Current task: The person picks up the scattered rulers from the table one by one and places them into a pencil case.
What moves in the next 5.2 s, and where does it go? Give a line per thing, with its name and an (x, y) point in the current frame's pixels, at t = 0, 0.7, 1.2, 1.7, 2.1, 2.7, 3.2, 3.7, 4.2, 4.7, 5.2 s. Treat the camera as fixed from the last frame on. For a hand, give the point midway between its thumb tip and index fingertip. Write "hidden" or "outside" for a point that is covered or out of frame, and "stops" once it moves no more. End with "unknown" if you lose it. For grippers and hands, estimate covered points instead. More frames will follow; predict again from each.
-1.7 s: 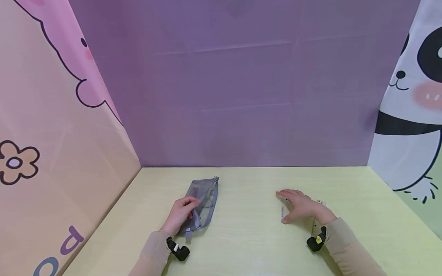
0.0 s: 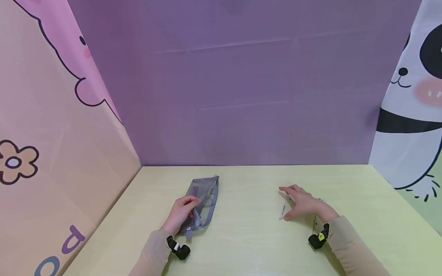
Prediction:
clear plastic triangle ruler: (287, 207) (285, 209) (284, 206) (286, 204) (287, 200) (289, 197) (290, 193) stops
right hand: (274, 201) (273, 200) (273, 194) (276, 190) (279, 185) stops

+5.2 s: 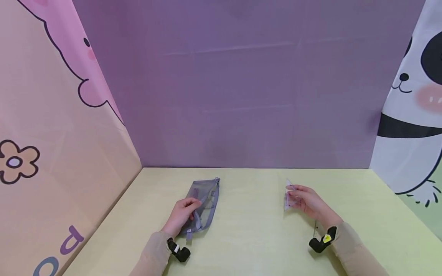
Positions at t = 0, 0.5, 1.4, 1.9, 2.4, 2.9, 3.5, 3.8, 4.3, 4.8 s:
clear plastic triangle ruler: (290, 196) (291, 197) (288, 197) (280, 199) (271, 199) (270, 198) (268, 198) (266, 196) (262, 196) (258, 196)
right hand: (280, 189) (280, 189) (278, 188) (269, 189) (260, 189) (259, 189) (257, 189) (256, 187) (251, 187) (248, 188)

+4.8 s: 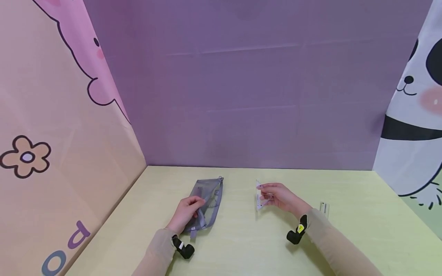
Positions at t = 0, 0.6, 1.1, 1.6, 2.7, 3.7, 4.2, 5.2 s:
clear plastic triangle ruler: (261, 195) (255, 197) (247, 197) (241, 199) (231, 199) (222, 198) (217, 200) (210, 203)
right hand: (252, 187) (246, 189) (240, 189) (233, 191) (225, 191) (217, 191) (211, 193) (203, 198)

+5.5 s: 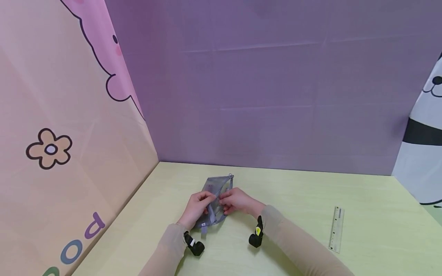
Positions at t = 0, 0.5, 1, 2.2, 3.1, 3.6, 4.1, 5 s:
right hand: (213, 199) (216, 199) (234, 195) (299, 190) (328, 194) (333, 199) (329, 204) (326, 209)

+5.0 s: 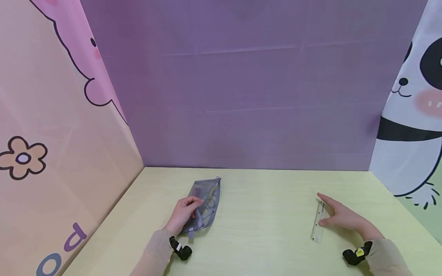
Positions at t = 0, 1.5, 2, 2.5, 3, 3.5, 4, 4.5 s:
clear plastic straight ruler: (320, 222) (318, 216) (318, 215) (318, 216) (318, 214) (319, 212) (321, 206) (321, 205)
right hand: (310, 206) (307, 203) (308, 206) (308, 204) (309, 199) (313, 196) (320, 192) (318, 194)

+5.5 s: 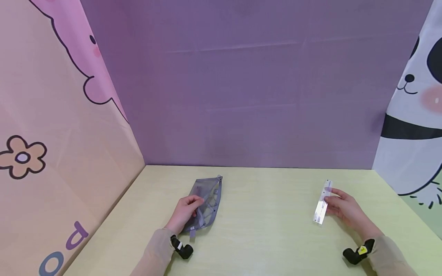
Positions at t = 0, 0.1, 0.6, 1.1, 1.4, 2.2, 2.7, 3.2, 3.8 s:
clear plastic straight ruler: (323, 202) (322, 201) (318, 200) (316, 198) (316, 198) (315, 201) (313, 202) (310, 201) (308, 202)
right hand: (316, 192) (315, 191) (312, 189) (310, 188) (309, 188) (308, 191) (305, 192) (303, 192) (300, 192)

